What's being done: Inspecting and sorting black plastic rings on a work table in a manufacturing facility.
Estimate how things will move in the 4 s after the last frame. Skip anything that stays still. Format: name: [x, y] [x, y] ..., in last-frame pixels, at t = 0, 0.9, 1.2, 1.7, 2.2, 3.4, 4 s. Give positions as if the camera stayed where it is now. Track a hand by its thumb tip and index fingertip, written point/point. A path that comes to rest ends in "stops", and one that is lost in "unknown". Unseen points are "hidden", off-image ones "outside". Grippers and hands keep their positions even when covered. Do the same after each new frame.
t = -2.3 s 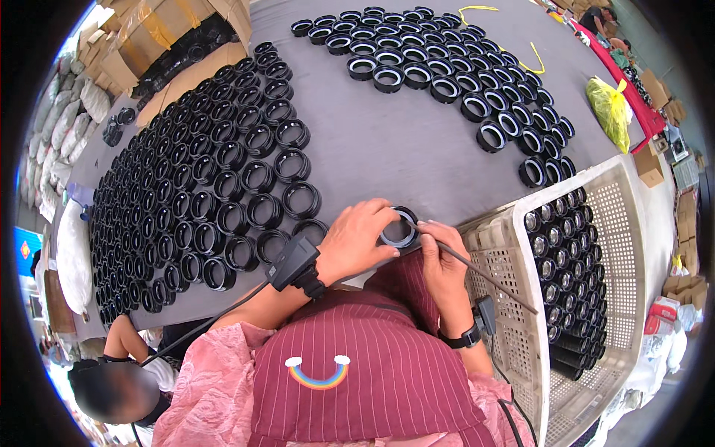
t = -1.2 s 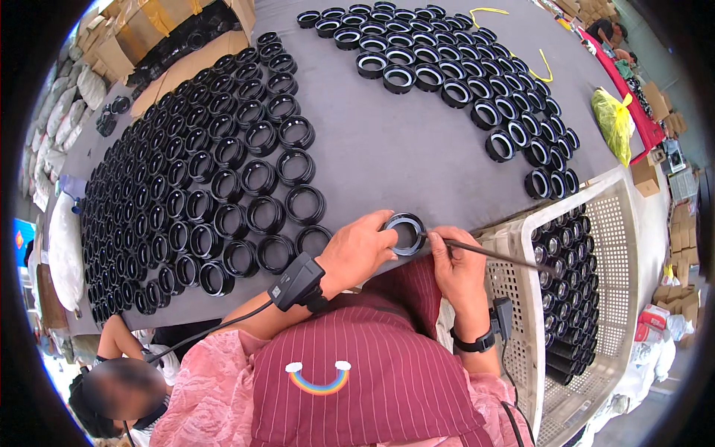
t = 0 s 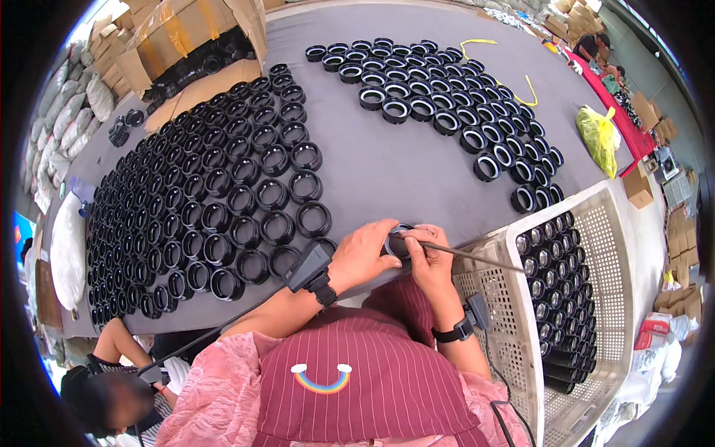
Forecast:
thin dark metal rod: [460, 253] [470, 215] [444, 182] [513, 249] [578, 334] hidden [579, 326]
black plastic ring: [400, 242] hidden hidden hidden [340, 155] stops
left hand: [396, 263]/[394, 224] [390, 183]/[387, 173] [405, 153]/[400, 140] [403, 170]/[400, 173] [512, 182]/[522, 171] [538, 220]/[544, 213] [485, 191]/[501, 189]
right hand: [407, 240]/[407, 236] [446, 242]/[444, 243] [439, 229]/[437, 229] [438, 244]/[435, 237] [542, 348]/[528, 338] [539, 352]/[533, 346] [548, 337]/[538, 327]

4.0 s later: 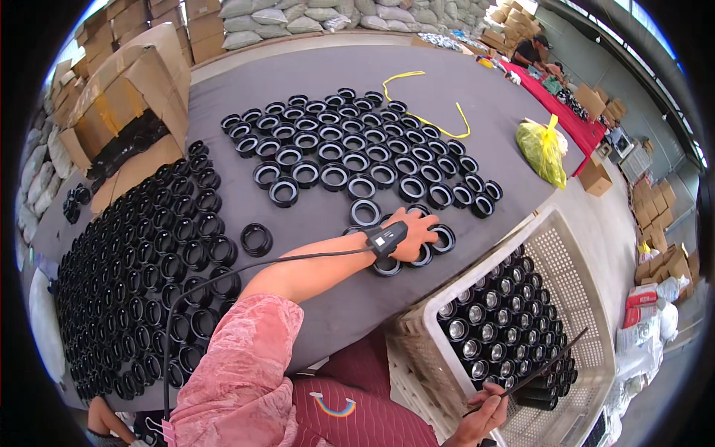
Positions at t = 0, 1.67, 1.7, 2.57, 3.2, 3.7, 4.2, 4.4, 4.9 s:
thin dark metal rod: [530, 375] [553, 385] [555, 384] [554, 373] [549, 370] [551, 373] hidden hidden hidden
left hand: [412, 250]/[431, 243] [475, 208]/[487, 192] [474, 208]/[486, 192] [412, 207]/[424, 198] [366, 201]/[381, 190] [375, 171]/[377, 168] [460, 162]/[463, 146] [450, 157]/[447, 145] [410, 153]/[404, 147]
right hand: [494, 395]/[484, 382] [488, 418]/[472, 405] [488, 418]/[472, 405] [501, 406]/[481, 394] [506, 399]/[486, 389] [497, 408]/[479, 395] [486, 420]/[475, 407] [479, 424]/[470, 414] [489, 416]/[477, 406]

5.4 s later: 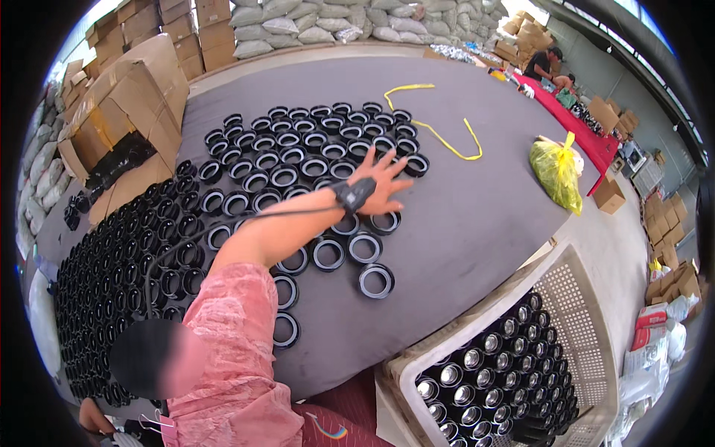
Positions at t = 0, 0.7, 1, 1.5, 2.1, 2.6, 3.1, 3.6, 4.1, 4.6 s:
thin dark metal rod: hidden [526, 433] [470, 380] [367, 271] hidden hidden hidden [340, 293] [372, 282] [354, 289]
left hand: [398, 207]/[411, 181] [370, 305]/[379, 286] [353, 304]/[362, 271] [262, 428]/[261, 420] [269, 411]/[261, 391] [274, 404]/[267, 386] [259, 413]/[244, 402] [127, 385]/[109, 390] [140, 384]/[115, 375] [180, 414]/[157, 406]
right hand: outside outside/[480, 438] outside/[417, 441] [357, 319]/[358, 316] [361, 322]/[367, 299] [332, 329]/[339, 307] [341, 326]/[354, 304] [339, 332]/[350, 320] [371, 310]/[380, 289] [354, 327]/[361, 306]

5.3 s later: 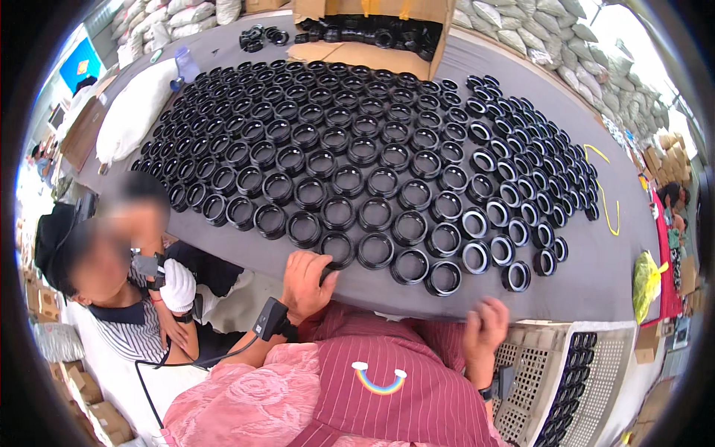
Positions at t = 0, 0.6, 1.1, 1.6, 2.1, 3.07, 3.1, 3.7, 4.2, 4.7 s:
thin dark metal rod: [493, 273] [435, 281] [521, 308] [526, 303] hidden hidden hidden [519, 332] [505, 344] [491, 334]
left hand: [334, 275]/[330, 260] [334, 275]/[332, 261] [335, 274]/[333, 261] [347, 280]/[344, 268] [288, 342]/[286, 338] [320, 378]/[317, 371] [320, 378]/[318, 370] [318, 337]/[313, 334] [427, 326]/[436, 319] [434, 304]/[445, 289]
right hand: [473, 314]/[478, 302] [445, 293]/[450, 280] [491, 298]/[481, 297] [501, 294]/[492, 294] [498, 293]/[489, 293] [497, 290]/[491, 288] [497, 291]/[491, 288] [497, 299]/[483, 304] [496, 291]/[497, 281] [471, 288]/[477, 279]

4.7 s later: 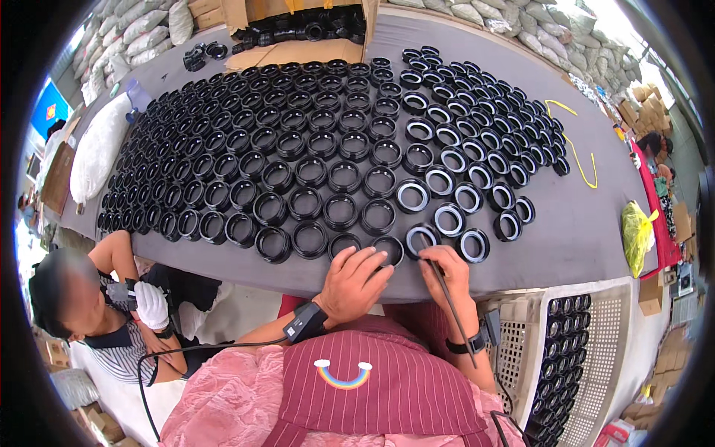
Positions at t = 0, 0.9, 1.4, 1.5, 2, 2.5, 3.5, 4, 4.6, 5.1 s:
thin dark metal rod: [452, 311] [476, 342] [499, 365] [501, 367] [502, 372] [499, 368] [491, 343] [456, 275] [460, 277] [465, 279]
black plastic ring: [387, 251] [386, 255] [467, 271] [471, 261] [480, 261] [550, 248] stops
black plastic ring: [344, 247] [349, 245] [441, 253] [445, 246] [458, 248] [474, 261] [531, 249] stops
black ring with pale insert: [422, 240] [456, 276] [503, 301] [504, 308] [504, 321] [500, 320] [480, 300] [417, 256] [416, 264] [404, 258]
left hand: [383, 285]/[389, 268] [379, 281]/[385, 264] [454, 290]/[459, 282] [461, 280]/[463, 274] [473, 276]/[475, 272] [471, 288]/[487, 264] [476, 262]/[474, 245] [424, 282]/[419, 240] [412, 281]/[410, 249] [397, 282]/[394, 267]
right hand: [422, 264]/[426, 253] [453, 300]/[462, 290] [489, 327]/[505, 325] [491, 333]/[507, 331] [489, 348]/[503, 346] [484, 344]/[499, 342] [483, 320]/[489, 314] [438, 260]/[438, 255] [451, 262]/[455, 259] [444, 274]/[437, 275]

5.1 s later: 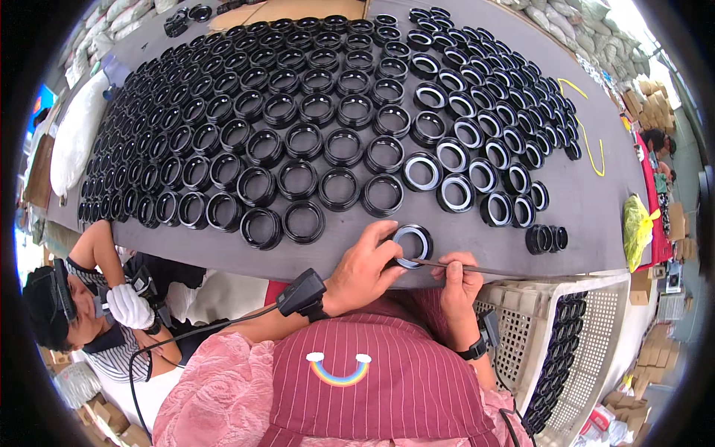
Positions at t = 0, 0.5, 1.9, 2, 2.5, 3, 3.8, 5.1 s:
thin dark metal rod: [475, 269] [502, 262] [524, 251] [526, 257] [516, 248] [501, 263] [501, 246] [481, 265]
black ring with pale insert: [411, 245] [413, 247] [520, 244] [522, 242] stops
black ring with pale insert: [496, 209] [496, 209] [496, 209] [496, 209] [500, 211] [424, 260] [414, 253] [415, 255]
left hand: [401, 269]/[399, 253] [400, 271]/[402, 257] [398, 277]/[401, 247] [398, 276]/[401, 247] [400, 276]/[405, 243] [410, 284]/[414, 240] [422, 272]/[417, 257] [407, 275]/[405, 255]
right hand: [453, 262]/[445, 262] [429, 260]/[432, 264] [519, 242]/[522, 239] [522, 240]/[525, 235] [497, 219]/[496, 216] [439, 255]/[430, 257] [470, 240]/[463, 248] [450, 257]/[445, 258]

